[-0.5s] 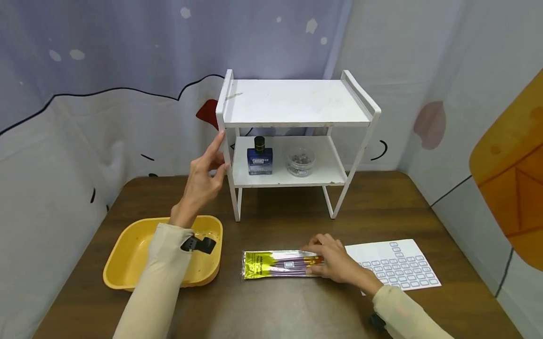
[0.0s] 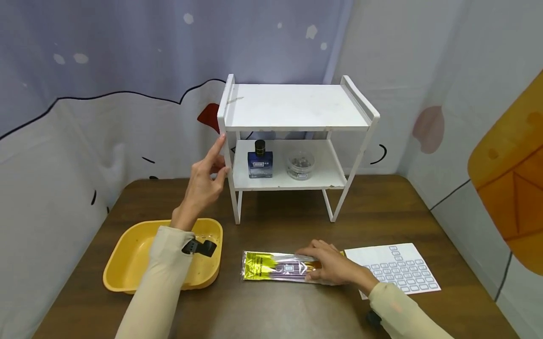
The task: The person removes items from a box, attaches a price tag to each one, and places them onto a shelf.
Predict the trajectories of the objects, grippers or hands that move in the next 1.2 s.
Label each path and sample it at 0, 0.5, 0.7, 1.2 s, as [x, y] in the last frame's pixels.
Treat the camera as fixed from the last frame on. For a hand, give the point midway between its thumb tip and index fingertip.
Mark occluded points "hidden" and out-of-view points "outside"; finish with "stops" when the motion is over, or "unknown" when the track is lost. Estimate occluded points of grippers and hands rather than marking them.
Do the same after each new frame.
yellow packet of purple paintbrushes: [293, 266] [296, 268] [297, 268] [310, 241]
right hand: [296, 264] [294, 265] [296, 264] [309, 240]

